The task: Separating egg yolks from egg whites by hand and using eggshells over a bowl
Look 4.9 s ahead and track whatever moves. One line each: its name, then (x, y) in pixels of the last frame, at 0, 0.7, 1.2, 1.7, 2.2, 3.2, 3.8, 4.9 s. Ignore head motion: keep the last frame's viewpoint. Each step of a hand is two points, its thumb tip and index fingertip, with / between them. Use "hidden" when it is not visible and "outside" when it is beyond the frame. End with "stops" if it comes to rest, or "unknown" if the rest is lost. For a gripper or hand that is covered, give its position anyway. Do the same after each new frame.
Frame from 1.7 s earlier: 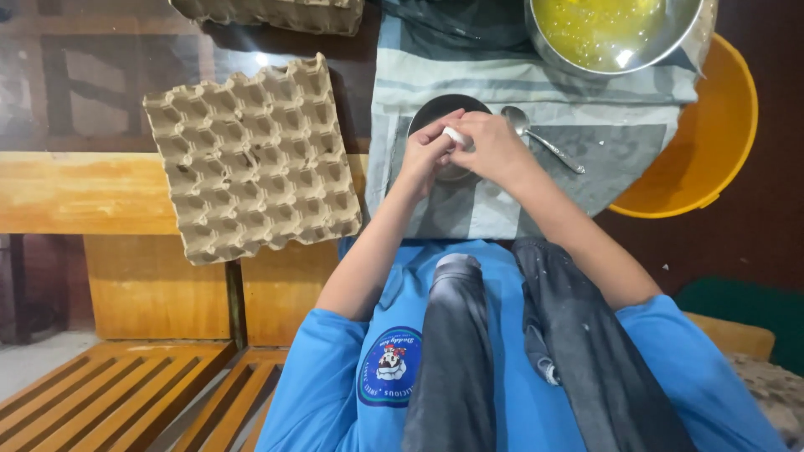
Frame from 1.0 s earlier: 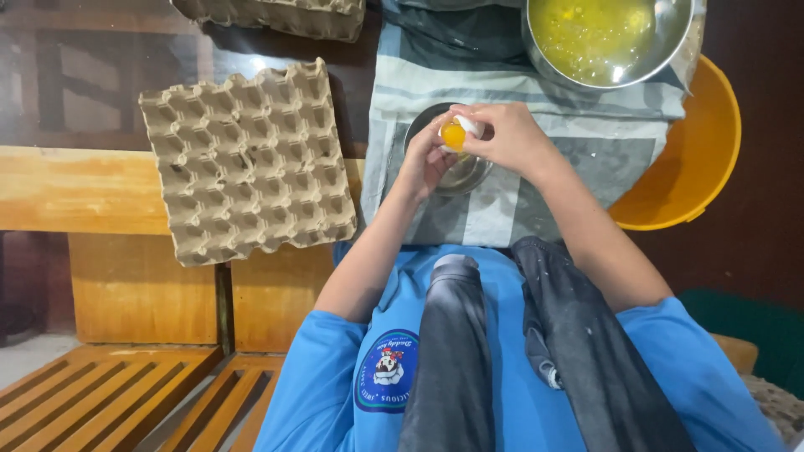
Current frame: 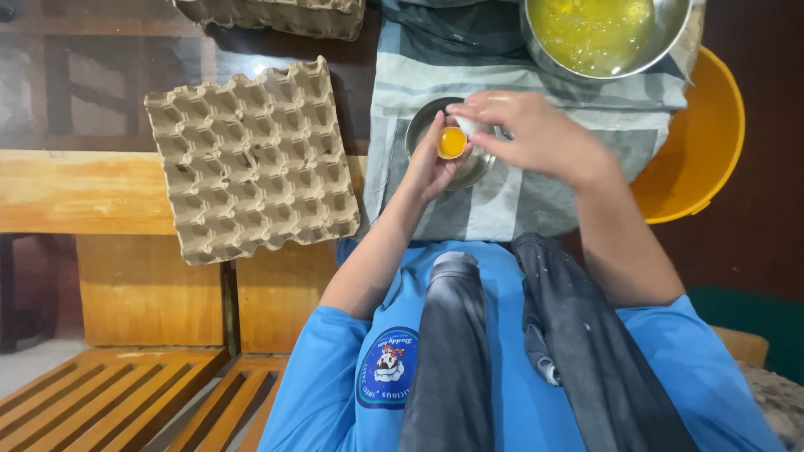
white eggshell half: (466, 124) (460, 125) (469, 122) (477, 131) (646, 107) hidden hidden hidden
right hand: (472, 137)/(450, 111) (463, 149)/(444, 125) (465, 147)/(452, 120) (494, 133)/(484, 103) (670, 107)/(665, 90) (455, 165)/(455, 158) (462, 147)/(462, 152) (463, 170)/(464, 165)

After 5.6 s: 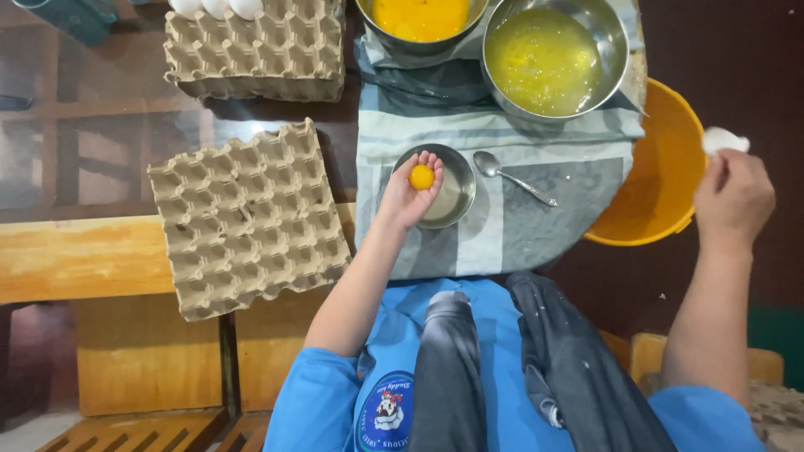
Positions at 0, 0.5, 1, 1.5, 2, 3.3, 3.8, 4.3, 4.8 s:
egg yolk: (422, 177) (440, 184) (428, 175) (435, 175) (444, 169) (459, 170) (460, 168) (459, 168) (447, 172)
left hand: (418, 157)/(427, 154) (434, 158)/(447, 156) (409, 157)/(427, 146) (402, 168)/(417, 150) (397, 178)/(415, 162) (423, 245)/(429, 211) (441, 210)/(434, 165) (409, 210)/(411, 169) (427, 161)/(440, 158)
right hand: (720, 161)/(719, 156) (522, 134)/(504, 129) (461, 139)/(432, 136) (456, 148)/(431, 141) (462, 150)/(440, 140) (477, 156)/(455, 144) (477, 156)/(455, 144) (475, 155)/(454, 144) (471, 141)/(441, 142)

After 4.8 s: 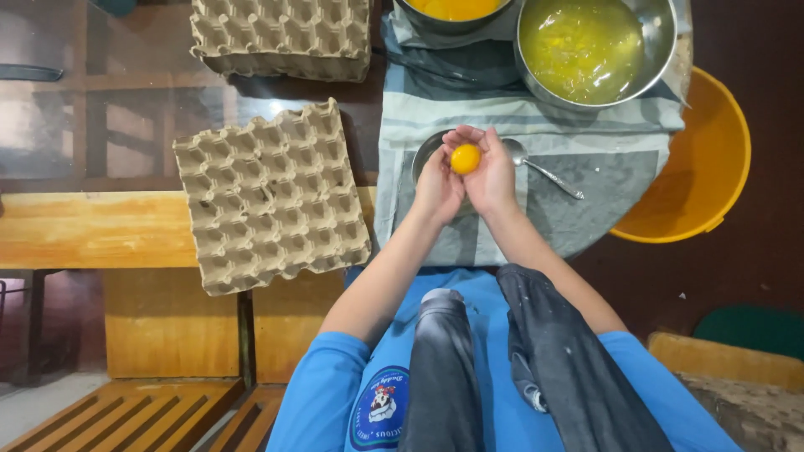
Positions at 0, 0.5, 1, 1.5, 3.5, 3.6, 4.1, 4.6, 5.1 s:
egg yolk: (465, 158) (452, 171) (425, 172) (428, 174) hidden hidden hidden hidden hidden
left hand: (445, 146)/(458, 143) (449, 141)/(472, 134) (417, 150)/(440, 138) (417, 151)/(440, 139) unknown
right hand: (492, 127)/(460, 126) (517, 107)/(477, 110) (456, 209)/(460, 158) (488, 225)/(474, 187) (499, 182)/(502, 160) (499, 178)/(503, 158) (500, 174)/(501, 155) (485, 186)/(492, 160) (489, 188)/(496, 165)

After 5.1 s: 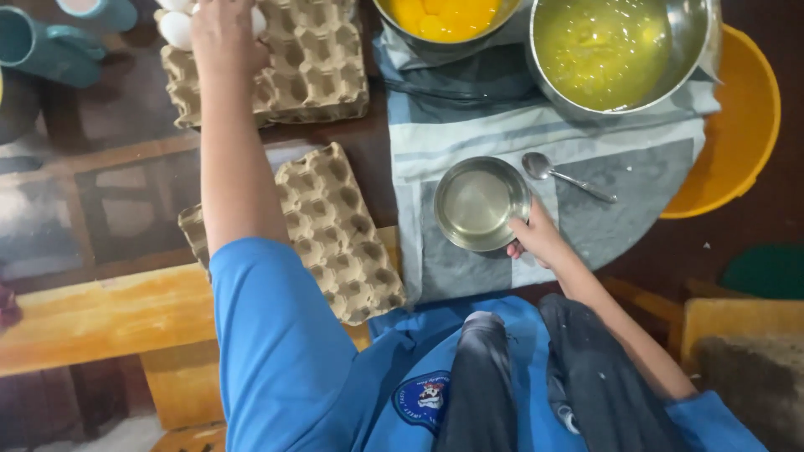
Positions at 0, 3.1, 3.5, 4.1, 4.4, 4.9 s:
small steel bowl: (482, 203) hidden (633, 34) (565, 113) (478, 202) (481, 206)
white egg: hidden (434, 227) (435, 232) (442, 230) (444, 221) (462, 214)
left hand: (254, 41)/(251, 10) (436, 237)/(423, 219) (436, 240)/(424, 220) (442, 237)/(429, 215) (443, 229)/(433, 207) (459, 220)/(452, 198)

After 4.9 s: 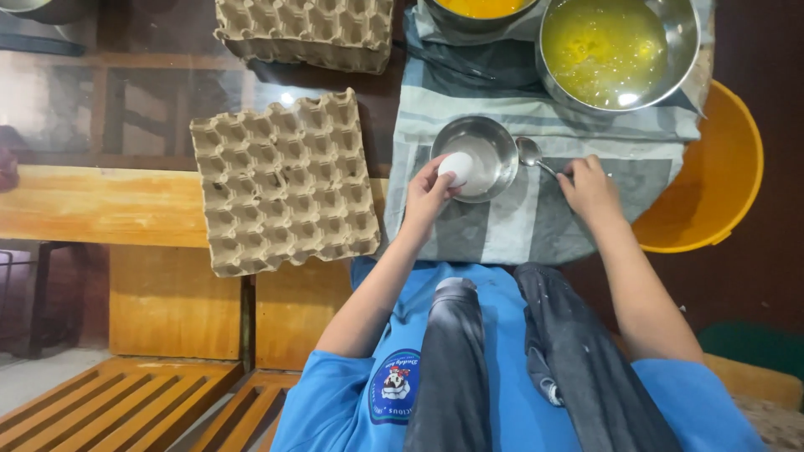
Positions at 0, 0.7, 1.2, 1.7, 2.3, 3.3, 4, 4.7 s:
metal spoon: (553, 172) (516, 170) (564, 154) (513, 170) (548, 166) (569, 169) stops
white egg: (456, 168) (473, 153) (468, 154) (472, 155) (478, 160) (480, 164) stops
left hand: (453, 172)/(451, 153) (470, 153)/(470, 134) (465, 154)/(467, 137) (467, 152)/(471, 136) (477, 165)/(479, 141) (478, 173)/(482, 142) (480, 170)/(486, 147) (484, 169)/(490, 145)
right hand: (558, 176)/(570, 171) (517, 184)/(513, 178) (561, 171)/(551, 170) (518, 179)/(516, 174) (537, 165)/(542, 141) (473, 175)/(479, 162) (481, 172)/(485, 157) (481, 172)/(485, 153)

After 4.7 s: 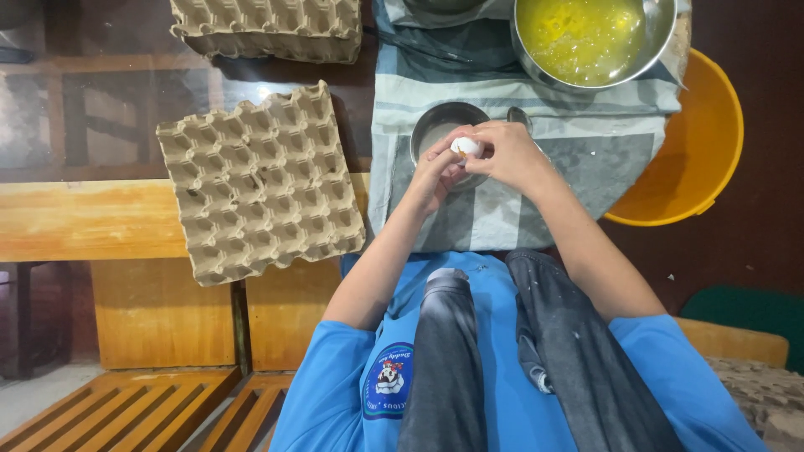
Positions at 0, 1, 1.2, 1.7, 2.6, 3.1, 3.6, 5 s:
white egg: (465, 149) (456, 153) (455, 154) (454, 153) (450, 156) (454, 150) (452, 151) (445, 154)
white eggshell half: hidden (471, 131) (474, 132) (478, 130) (458, 140) (486, 131) (703, 127) hidden
left hand: (464, 155)/(469, 130) (447, 131)/(466, 129) (447, 133)/(467, 130) (446, 132)/(468, 127) (444, 131)/(465, 132) (445, 131)/(465, 125) (444, 131)/(467, 121) (446, 124)/(466, 117)
right hand: (462, 159)/(464, 139) (473, 131)/(460, 117) (479, 126)/(463, 114) (489, 120)/(466, 113) (455, 159)/(444, 128) (495, 128)/(482, 109) (742, 126)/(709, 111) (457, 159)/(451, 158)

